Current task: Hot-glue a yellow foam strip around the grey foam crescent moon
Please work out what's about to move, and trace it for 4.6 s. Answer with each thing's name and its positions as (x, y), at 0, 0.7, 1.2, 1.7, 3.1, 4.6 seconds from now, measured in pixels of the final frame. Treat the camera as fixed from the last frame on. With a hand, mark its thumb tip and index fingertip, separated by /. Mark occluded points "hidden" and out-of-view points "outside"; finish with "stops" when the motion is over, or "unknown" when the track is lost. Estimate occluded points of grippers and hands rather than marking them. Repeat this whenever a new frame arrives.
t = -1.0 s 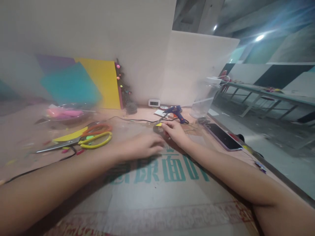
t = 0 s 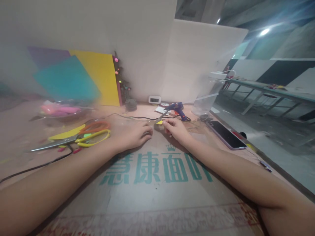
left hand: (152, 136)/(151, 137) (151, 132)/(149, 133) (151, 130)/(151, 132) (165, 151)/(163, 135) (146, 123)/(145, 125) (183, 210)/(177, 223)
right hand: (162, 123)/(160, 126) (162, 123)/(161, 127) (162, 122)/(162, 127) (164, 120)/(166, 126) stops

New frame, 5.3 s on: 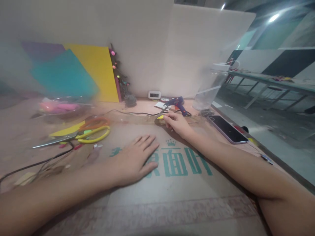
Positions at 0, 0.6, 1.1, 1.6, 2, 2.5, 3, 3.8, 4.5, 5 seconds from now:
grey foam crescent moon with yellow tip: (159, 121) (143, 110) (143, 112) (145, 112) (145, 112) (144, 112) (148, 113) (143, 113) stops
left hand: (158, 165)/(160, 144) (145, 115)/(147, 125) (146, 119)/(145, 127) (147, 120)/(146, 128) (148, 121)/(149, 126) (147, 120)/(149, 124) (152, 127)/(152, 130) (152, 128)/(153, 126) stops
right hand: (164, 117)/(164, 122) (156, 128)/(155, 132) (159, 125)/(155, 121) (157, 127)/(155, 128) (158, 126)/(157, 129) (157, 126)/(155, 125) (157, 127)/(158, 130) (165, 117)/(162, 120) (167, 121)/(164, 120) (167, 123)/(165, 124)

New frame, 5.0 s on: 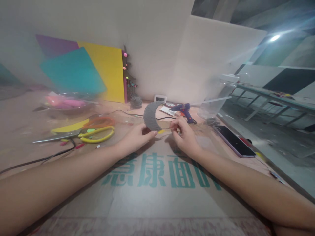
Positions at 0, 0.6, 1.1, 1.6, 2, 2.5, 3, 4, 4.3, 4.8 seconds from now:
grey foam crescent moon with yellow tip: (149, 116) (147, 113) (154, 113) (148, 116) (143, 119) (149, 118) (149, 120) (146, 124) (146, 126) (144, 124)
thin brown twine: (167, 128) (167, 130) (164, 130) (159, 137) (160, 131) (160, 136) (160, 137) hidden hidden (163, 132)
right hand: (174, 130)/(172, 130) (164, 131)/(163, 133) (166, 132)/(168, 134) (163, 140)/(160, 141) (165, 132)/(163, 132) (160, 138)/(160, 137) (161, 137)/(159, 138) (157, 142)/(158, 139) (161, 138)/(160, 139) (169, 129)/(162, 129)

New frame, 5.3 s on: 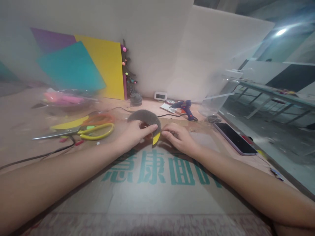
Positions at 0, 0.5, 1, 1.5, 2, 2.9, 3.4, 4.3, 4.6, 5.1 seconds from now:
left hand: (158, 126)/(150, 136) (155, 122)/(148, 133) (154, 122)/(149, 129) (154, 121)/(147, 131) (157, 125)/(152, 131) (159, 129)/(148, 136) (159, 131)/(150, 138) (158, 125)/(150, 134) (158, 126)/(152, 137) (158, 128)/(152, 138)
right hand: (162, 133)/(161, 137) (172, 121)/(171, 129) (175, 122)/(166, 122) (157, 147)/(157, 149) (168, 126)/(164, 127) (161, 138)/(158, 130) (161, 139)/(158, 131) (162, 131)/(161, 133) (160, 133)/(159, 137) (161, 133)/(161, 139)

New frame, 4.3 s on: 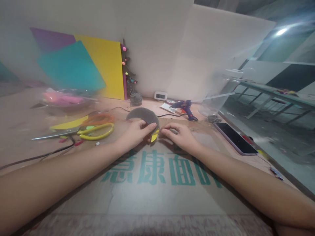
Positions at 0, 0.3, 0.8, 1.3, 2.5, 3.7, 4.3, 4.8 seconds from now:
thin brown twine: (160, 130) (161, 133) (162, 132) (163, 130) (162, 130) (166, 127) (166, 137) (166, 137)
right hand: (162, 131)/(161, 133) (160, 133)/(159, 137) (161, 133)/(161, 139) (162, 129)/(163, 139) (162, 132)/(163, 138) (171, 119)/(171, 126) (187, 111)/(190, 107) unknown

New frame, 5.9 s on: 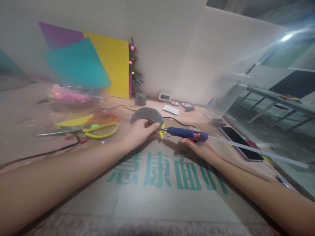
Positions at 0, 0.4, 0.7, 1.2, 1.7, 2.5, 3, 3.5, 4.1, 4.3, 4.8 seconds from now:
grey foam crescent moon with yellow tip: (149, 115) (149, 114) (149, 114) (149, 114) (149, 114) (149, 115) (150, 115) (150, 115) (151, 116) (151, 115) (155, 119)
blue hot glue gun: (188, 134) (189, 134) (189, 134) (190, 132) (190, 132) (191, 130) (206, 109) (186, 107) (189, 107) stops
thin brown twine: (171, 140) (171, 140) (171, 140) (171, 140) (171, 140) (171, 140) (171, 140) (171, 140) (171, 140) (170, 132) (171, 133)
left hand: (161, 123)/(156, 132) (161, 124)/(156, 133) (161, 123)/(156, 133) (161, 123)/(156, 133) (161, 124)/(155, 134) (161, 124)/(155, 133) (161, 124)/(155, 133) (161, 125)/(155, 134) (162, 125)/(156, 134) (162, 126)/(156, 135) (165, 132)/(157, 142)
right hand: (180, 138)/(183, 139) (179, 138)/(182, 138) (179, 137)/(184, 139) (180, 136)/(180, 137) (180, 135)/(182, 136) (182, 132)/(187, 138) (198, 112)/(193, 119) (182, 110)/(185, 111) (171, 129)/(168, 119) (171, 132)/(168, 129) (171, 131)/(172, 133)

